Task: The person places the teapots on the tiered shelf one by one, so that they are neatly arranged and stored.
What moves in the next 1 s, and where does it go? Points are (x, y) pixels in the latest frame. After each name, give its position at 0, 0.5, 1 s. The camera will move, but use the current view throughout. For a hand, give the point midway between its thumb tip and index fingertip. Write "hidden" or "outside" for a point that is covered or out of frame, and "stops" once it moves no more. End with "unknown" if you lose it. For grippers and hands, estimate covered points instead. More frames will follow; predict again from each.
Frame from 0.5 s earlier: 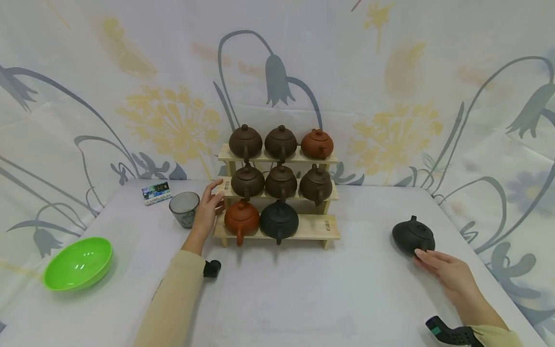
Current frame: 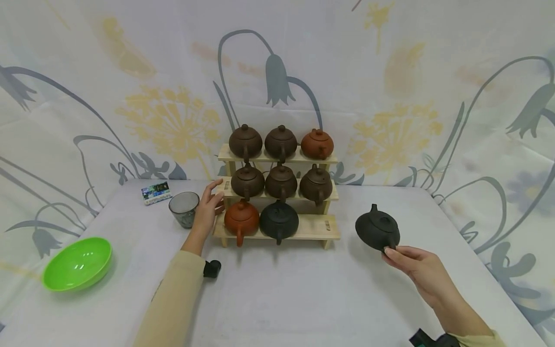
dark clay teapot: (377, 229) (349, 233) (326, 232)
right hand: (385, 248) (358, 254) (334, 251)

